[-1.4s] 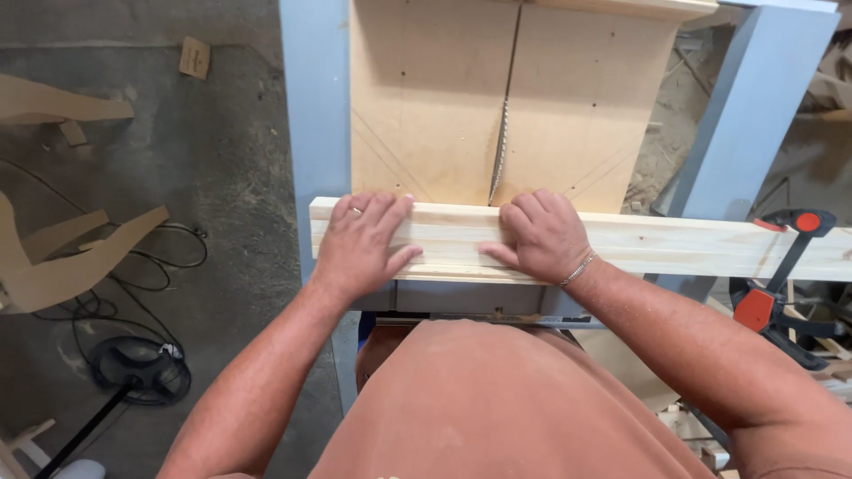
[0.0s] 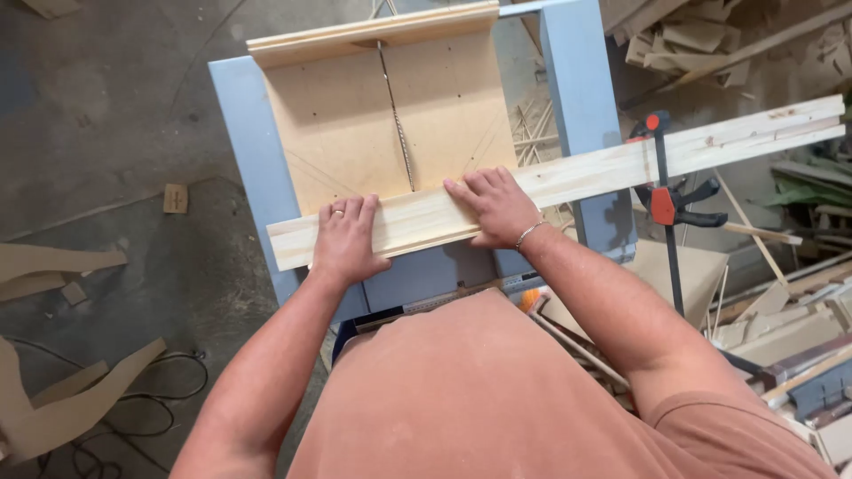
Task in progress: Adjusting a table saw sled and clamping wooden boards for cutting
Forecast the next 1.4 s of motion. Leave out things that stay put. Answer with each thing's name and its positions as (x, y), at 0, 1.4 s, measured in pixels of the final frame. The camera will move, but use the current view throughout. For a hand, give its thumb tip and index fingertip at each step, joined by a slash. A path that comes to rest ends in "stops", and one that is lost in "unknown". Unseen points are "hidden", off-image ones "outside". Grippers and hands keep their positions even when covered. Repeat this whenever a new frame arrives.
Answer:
right hand: (474, 242)/(447, 185) (455, 100)/(470, 79)

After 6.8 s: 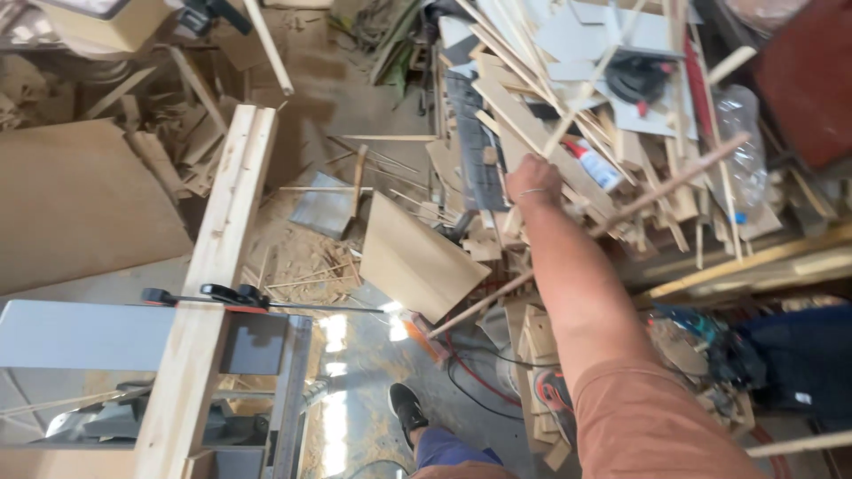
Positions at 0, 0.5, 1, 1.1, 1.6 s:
long pine boards clamped together: hidden hidden (214, 372) (207, 385) (198, 397)
thin brown MDF strip: hidden hidden (490, 154) (474, 160) (306, 336)
right hand: (512, 176)/(525, 169) (506, 166)/(535, 155) (489, 164)/(491, 169) (480, 170)/(484, 172) (357, 364)/(347, 330)

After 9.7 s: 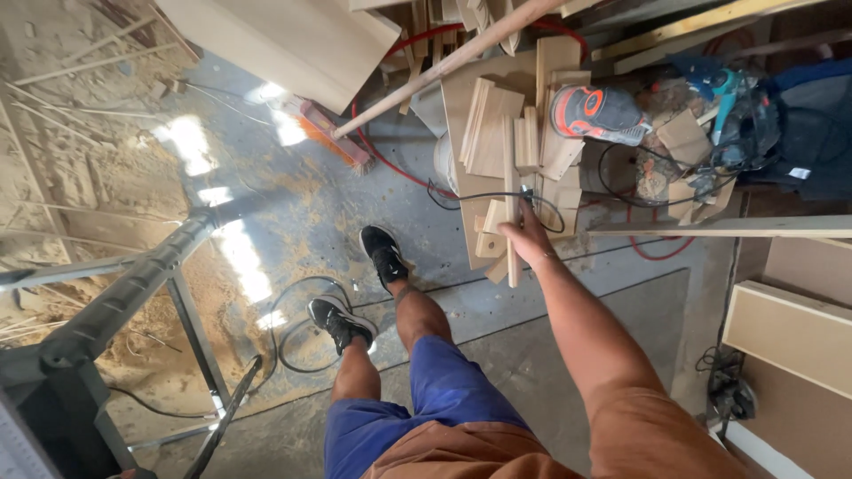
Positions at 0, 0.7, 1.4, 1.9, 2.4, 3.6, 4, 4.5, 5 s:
short pine plank: (511, 200) (514, 304) (140, 264) (129, 243) outside outside outside outside outside
left hand: (150, 463)/(80, 439) outside outside outside outside outside outside outside outside
right hand: (497, 224)/(518, 197) (554, 330)/(535, 320) (189, 385)/(52, 374) (172, 368)/(40, 327) (8, 433)/outside outside outside outside outside

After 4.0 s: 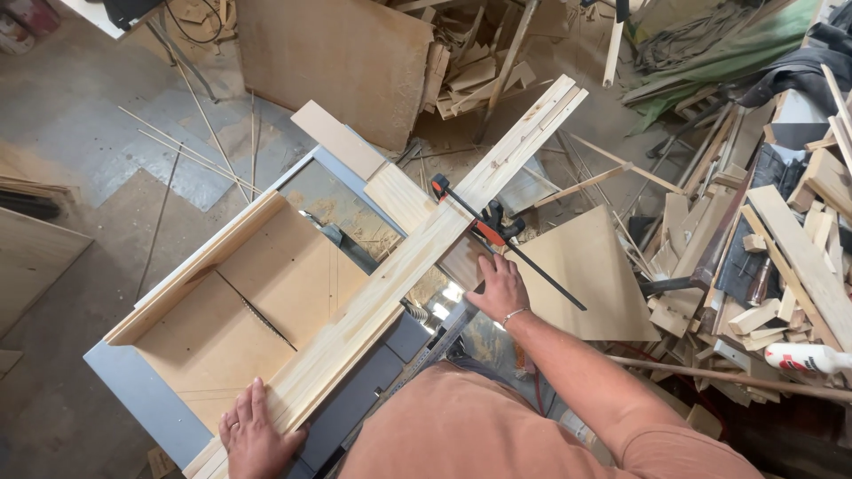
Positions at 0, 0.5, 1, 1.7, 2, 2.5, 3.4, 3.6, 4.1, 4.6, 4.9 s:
long pine boards clamped together: (406, 266) (405, 268) (406, 267) (400, 275) (412, 256) (390, 264) (365, 256) (362, 257) (375, 283) (362, 315) (361, 313)
short pine plank: (433, 229) (422, 221) (420, 214) (422, 214) (426, 205) stops
left hand: (306, 429)/(256, 380) (307, 427)/(256, 380) (310, 426)/(256, 383) (298, 438)/(242, 401) (300, 437)/(250, 400) (302, 440)/(253, 394) (291, 435)/(249, 387) (292, 429)/(249, 388) (291, 446)/(251, 398) stops
right hand: (469, 293)/(482, 259) (462, 283)/(472, 255) (466, 287)/(476, 256) (446, 286)/(448, 261) (386, 344)/(367, 306) (367, 362)/(320, 332) (350, 351)/(316, 334) (335, 356)/(315, 337) (327, 392)/(288, 383) outside (373, 449)/(372, 432)

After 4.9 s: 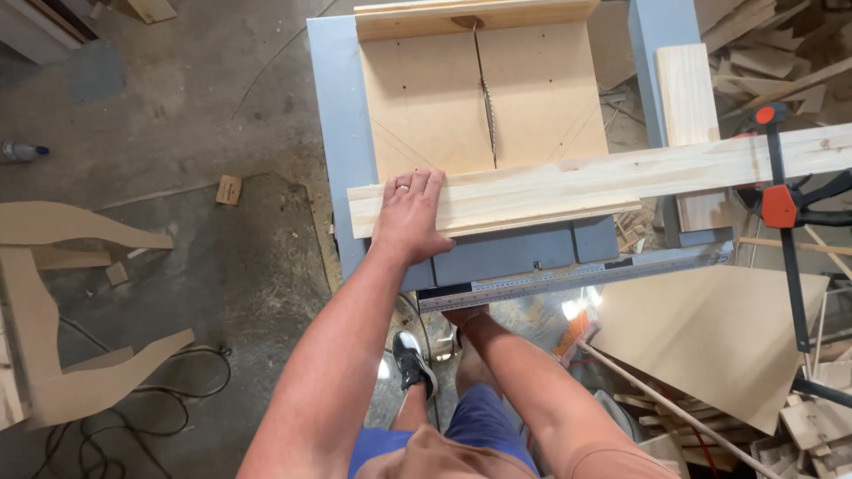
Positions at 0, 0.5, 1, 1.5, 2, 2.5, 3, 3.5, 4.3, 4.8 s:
long pine boards clamped together: (646, 172) (633, 186) (653, 186) (643, 178) (610, 142) (596, 102) (617, 105) (608, 121) (637, 114) (656, 134)
left hand: (448, 247)/(440, 177) (456, 253)/(443, 178) (476, 229)/(448, 183) (381, 208)/(366, 186) (377, 228)/(360, 186) (360, 241)/(351, 180) (377, 236)/(369, 191) (374, 223)/(373, 185) (393, 223)/(382, 192) (391, 219)/(382, 181)
right hand: (442, 313)/(449, 299) (411, 366)/(418, 356) (462, 206)/(474, 205) (453, 208)/(472, 206) (485, 238)/(493, 198) (533, 212)/(520, 166) (533, 186)/(519, 155) (527, 208)/(520, 166) (538, 180)/(532, 152) (663, 197)/(650, 140)

